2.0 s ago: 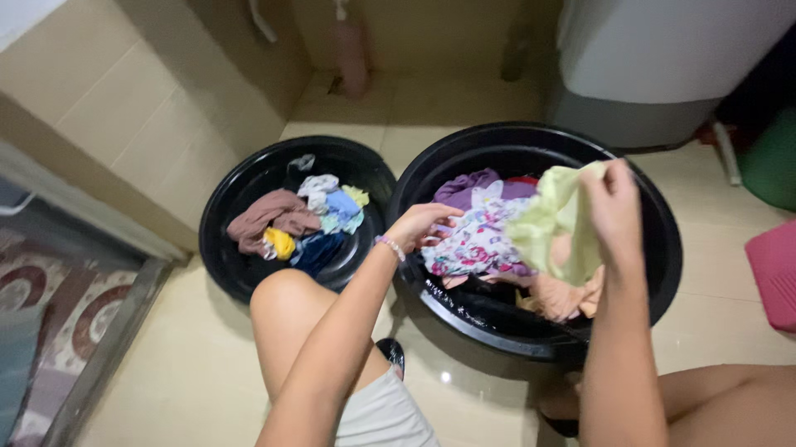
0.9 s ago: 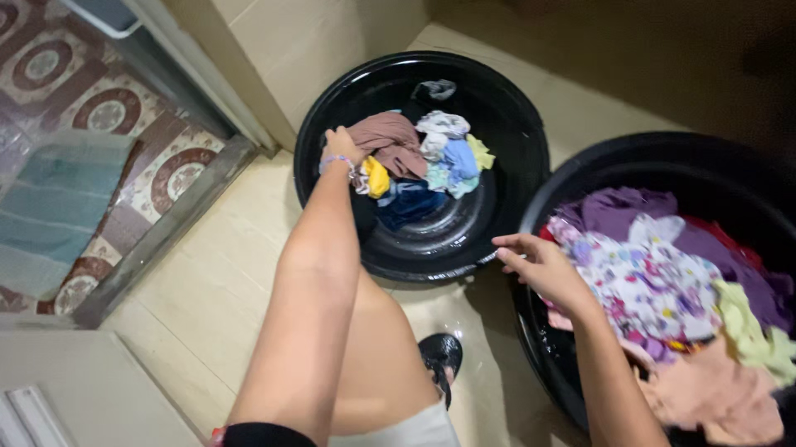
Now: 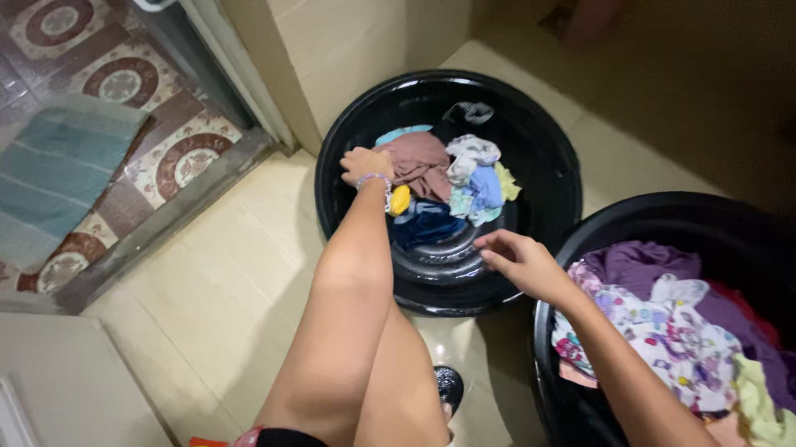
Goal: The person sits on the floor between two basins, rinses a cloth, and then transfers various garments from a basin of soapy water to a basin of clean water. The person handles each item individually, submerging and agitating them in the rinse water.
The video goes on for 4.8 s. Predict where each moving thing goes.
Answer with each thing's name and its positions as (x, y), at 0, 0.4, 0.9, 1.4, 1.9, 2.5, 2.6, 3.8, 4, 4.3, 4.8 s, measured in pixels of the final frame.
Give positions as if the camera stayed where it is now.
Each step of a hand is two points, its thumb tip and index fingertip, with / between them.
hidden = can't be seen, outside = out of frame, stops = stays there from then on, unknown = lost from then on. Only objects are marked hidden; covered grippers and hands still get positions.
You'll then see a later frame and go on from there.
dusty pink garment: (417, 163) (404, 203) outside outside outside outside outside (767, 367) stops
yellow garment: (399, 200) (399, 200) (399, 200) (399, 200) (399, 200) (399, 200) (399, 200) (399, 200) (399, 200) (397, 192) (427, 208)
left hand: (381, 150)/(361, 152) (515, 134)/(493, 126) outside (687, 407)/(725, 371) (783, 351)/(768, 315) outside outside (416, 240)/(405, 229) (427, 238)/(417, 218) (427, 235)/(421, 212) (487, 176)/(474, 184)
right hand: (483, 256)/(478, 246) (565, 304)/(562, 264) outside outside outside outside outside (606, 373)/(598, 349) (601, 370)/(595, 351) (616, 368)/(602, 354) (645, 365)/(630, 345)

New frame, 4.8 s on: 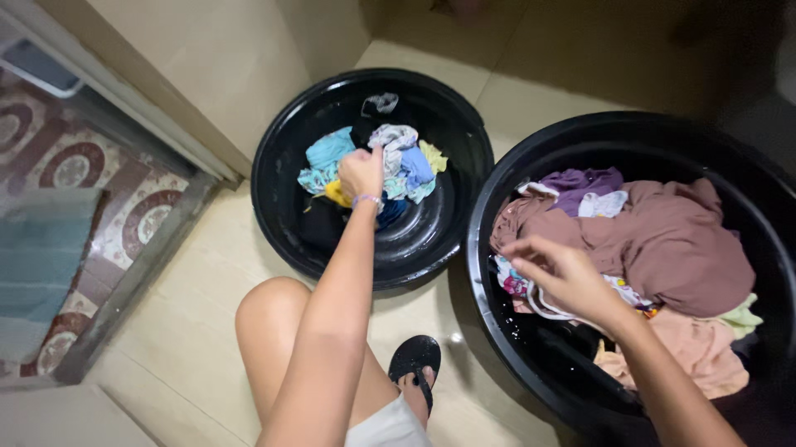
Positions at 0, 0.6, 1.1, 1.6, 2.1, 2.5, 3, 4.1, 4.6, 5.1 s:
yellow garment: (337, 192) (612, 297) (668, 312) (631, 285) (638, 295) (604, 319) (672, 240) (577, 233) stops
black garment with sequin star: (320, 225) (320, 225) (320, 225) (320, 225) (320, 225) (320, 225) hidden (331, 242) (415, 216) (716, 363)
left hand: (379, 148)/(373, 160) (664, 263)/(618, 250) (570, 259)/(568, 242) (594, 232)/(598, 222) (595, 237)/(572, 228) (539, 294)/(519, 274) (584, 244)/(589, 199) (374, 251)/(347, 222) (415, 166)/(414, 164) (657, 322)/(660, 246)
right hand: (515, 266)/(506, 255) (633, 260)/(644, 231) (672, 294)/(684, 294) (702, 275)/(707, 274) (704, 306)/(719, 286) (684, 332)/(726, 320) (730, 261)/(792, 231) (458, 292)/(461, 272) (513, 263)/(511, 251) (714, 249)/(698, 235)

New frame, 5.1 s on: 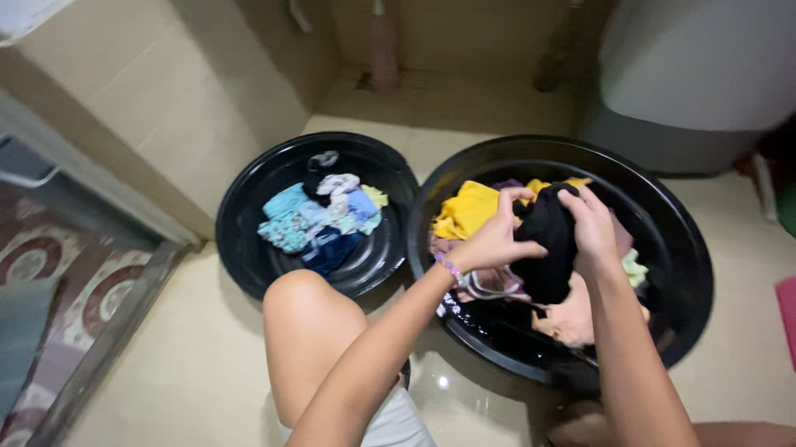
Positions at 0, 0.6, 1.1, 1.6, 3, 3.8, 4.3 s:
black garment with sequin star: (547, 242) (551, 224) (598, 236) (558, 250) (709, 278) (596, 273) (596, 273)
left hand: (539, 251)/(529, 199) (499, 171)/(476, 174) (428, 164)/(431, 199) (543, 196)/(544, 183) (511, 217)/(505, 202) (388, 219)/(384, 212) (355, 249)/(337, 248)
right hand: (561, 194)/(553, 189) (628, 251)/(635, 234) (731, 238)/(747, 247) (557, 246)/(565, 202) (742, 244)/(749, 219) (465, 240)/(469, 223) (420, 254)/(413, 240)

